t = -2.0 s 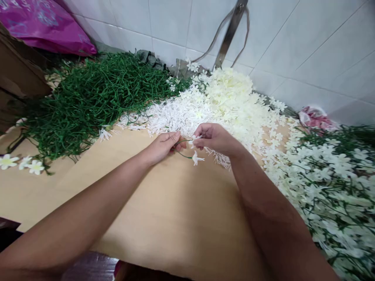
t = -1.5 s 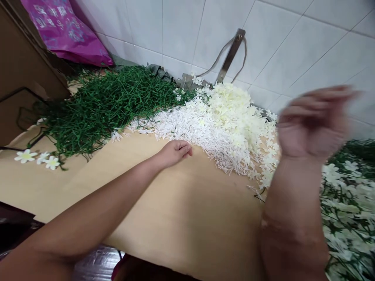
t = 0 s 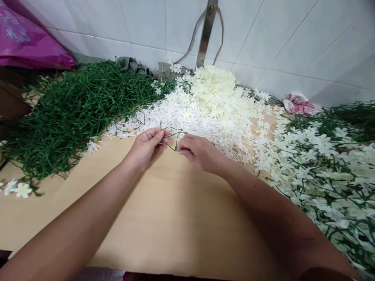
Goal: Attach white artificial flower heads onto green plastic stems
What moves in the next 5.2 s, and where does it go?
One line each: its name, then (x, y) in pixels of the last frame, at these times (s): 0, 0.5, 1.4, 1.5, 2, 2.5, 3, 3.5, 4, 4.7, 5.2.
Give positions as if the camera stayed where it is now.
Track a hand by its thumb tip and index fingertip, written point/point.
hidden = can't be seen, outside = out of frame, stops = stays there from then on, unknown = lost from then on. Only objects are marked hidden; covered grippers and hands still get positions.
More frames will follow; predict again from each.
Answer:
forked green plastic stem: (172, 144) (184, 176) (172, 186) stops
forked green plastic stem: (173, 132) (178, 139) stops
white artificial flower head: hidden hidden hidden (186, 113) (187, 118) stops
left hand: (170, 130)/(169, 134) (184, 170)/(183, 171) (183, 114)/(183, 115) (183, 113)/(183, 114) (182, 118)/(181, 119) (184, 123)/(182, 123) (185, 124)/(185, 124) (185, 122)/(184, 123) (187, 119)/(185, 120) (186, 122)/(185, 122) (185, 122)/(183, 123)
right hand: (181, 151)/(180, 156) (191, 129)/(188, 129) (208, 114)/(206, 115) (206, 112)/(207, 112) (196, 111)/(201, 110) (190, 120)/(191, 119) (189, 122)/(190, 122) (189, 122)/(192, 121) (188, 123)/(192, 124) (186, 123)/(193, 113) (183, 121)/(192, 120)

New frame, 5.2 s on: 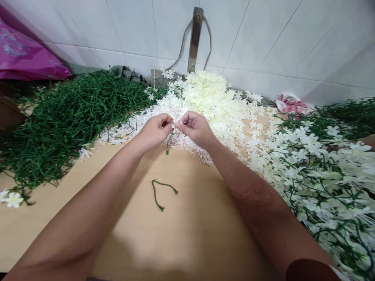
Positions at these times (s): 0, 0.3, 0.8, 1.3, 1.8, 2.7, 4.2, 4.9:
forked green plastic stem: (162, 191) (162, 191) (172, 199) (174, 176) (161, 143) (160, 152) (156, 159) (157, 160)
white artificial flower head: (175, 125) (183, 121) (166, 147) (166, 143) (170, 138) (165, 145) (163, 149) (165, 150)
left hand: (174, 127)/(173, 127) (177, 143)/(175, 144) (180, 178)/(178, 178) (177, 162)/(175, 165) (165, 140)/(161, 143) (168, 144)/(162, 148) (169, 151)/(159, 153) (169, 147)/(161, 157)
right hand: (170, 126)/(181, 125) (176, 121)/(186, 122) (158, 148)/(167, 143) (161, 146)/(169, 141) (171, 134)/(176, 133) (161, 146)/(171, 144) (160, 153)/(170, 149) (164, 154)/(169, 148)

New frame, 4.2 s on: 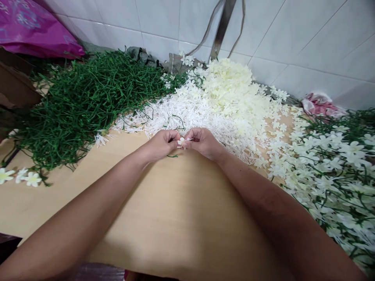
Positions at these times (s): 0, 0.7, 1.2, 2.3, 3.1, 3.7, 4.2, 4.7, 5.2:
forked green plastic stem: (173, 151) (176, 152) (179, 154) (187, 187) stops
white artificial flower head: (182, 142) (185, 143) (185, 147) (202, 201) stops
white artificial flower head: hidden hidden hidden hidden hidden hidden (205, 99) (201, 117) (196, 116)
left hand: (188, 145)/(177, 145) (192, 140)/(179, 150) (191, 144)/(179, 152) (180, 124)/(181, 126) (180, 118)/(181, 120) (204, 100)/(203, 102) (206, 96)/(202, 95) (201, 117)/(197, 115) (194, 118)/(193, 113)
right hand: (180, 146)/(188, 142) (186, 148)/(188, 141) (183, 154)/(189, 145) (207, 120)/(204, 122) (218, 123)/(214, 126) (261, 89)/(265, 91) (221, 98)/(226, 99) (205, 114)/(209, 115) (217, 108)/(217, 112)

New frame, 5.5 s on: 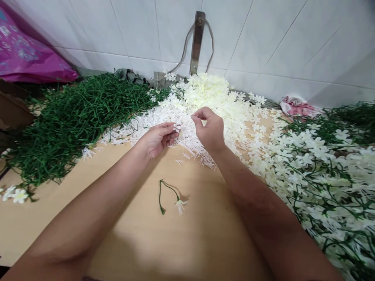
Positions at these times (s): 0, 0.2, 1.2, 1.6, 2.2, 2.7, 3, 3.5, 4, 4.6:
forked green plastic stem: (168, 193) (168, 193) (168, 193) (168, 193) (171, 196) (169, 154) (165, 148) (163, 151) (164, 157) (164, 159)
white artificial flower head: (180, 205) (180, 205) (180, 205) (180, 205) (180, 205) (171, 169) (166, 151) (165, 154) (167, 159) (168, 163)
white artificial flower head: (177, 127) (176, 126) (178, 129) (177, 132) (182, 131) (176, 136) (172, 142) (169, 143) (169, 148) (168, 149)
left hand: (175, 129)/(174, 125) (175, 128)/(174, 124) (176, 129)/(176, 128) (181, 132)/(177, 134) (158, 206)/(166, 211) (171, 144)/(167, 146) (170, 143)/(164, 145) (170, 146)/(165, 148) (174, 150)/(165, 151) (173, 152)/(165, 153)
right hand: (194, 117)/(193, 120) (190, 116)/(190, 117) (182, 127)/(182, 129) (178, 132)/(178, 127) (178, 133)/(185, 130) (172, 139)/(180, 134) (170, 141)/(176, 141) (168, 143)/(175, 143) (166, 153)/(174, 148) (165, 153)/(174, 152)

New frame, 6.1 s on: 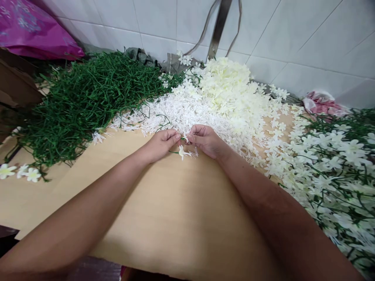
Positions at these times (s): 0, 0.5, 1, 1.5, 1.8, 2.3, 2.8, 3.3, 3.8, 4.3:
left hand: (190, 136)/(178, 145) (188, 131)/(177, 141) (190, 134)/(177, 144) (188, 135)/(176, 145) (185, 136)/(176, 145) (185, 132)/(176, 143) (181, 134)/(177, 144) (186, 127)/(181, 140) (187, 129)/(179, 141) (187, 132)/(179, 144)
right hand: (187, 138)/(191, 137) (187, 136)/(192, 136) (184, 142)/(190, 138) (182, 141)/(190, 138) (179, 143)/(187, 140) (180, 138)/(186, 138) (178, 138)/(186, 139) (183, 133)/(187, 135) (182, 134)/(187, 134) (180, 140)/(184, 138)

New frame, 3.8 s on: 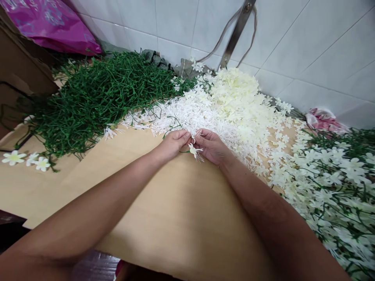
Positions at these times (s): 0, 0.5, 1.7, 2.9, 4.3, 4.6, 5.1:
forked green plastic stem: (173, 122) (173, 122) (173, 122) (184, 124) (190, 170) stops
white artificial flower head: hidden hidden hidden hidden hidden (207, 97) (200, 129)
left hand: (200, 133)/(189, 143) (200, 136)/(189, 146) (196, 142)/(196, 152) (181, 121)/(183, 125) (208, 104)/(208, 102) (206, 96)/(207, 96) (197, 131)/(197, 128)
right hand: (194, 137)/(197, 138) (192, 143)/(194, 142) (310, 87)/(278, 92) (187, 136)/(188, 136) (225, 117)/(225, 119) (226, 115)/(223, 116) (207, 128)/(204, 130)

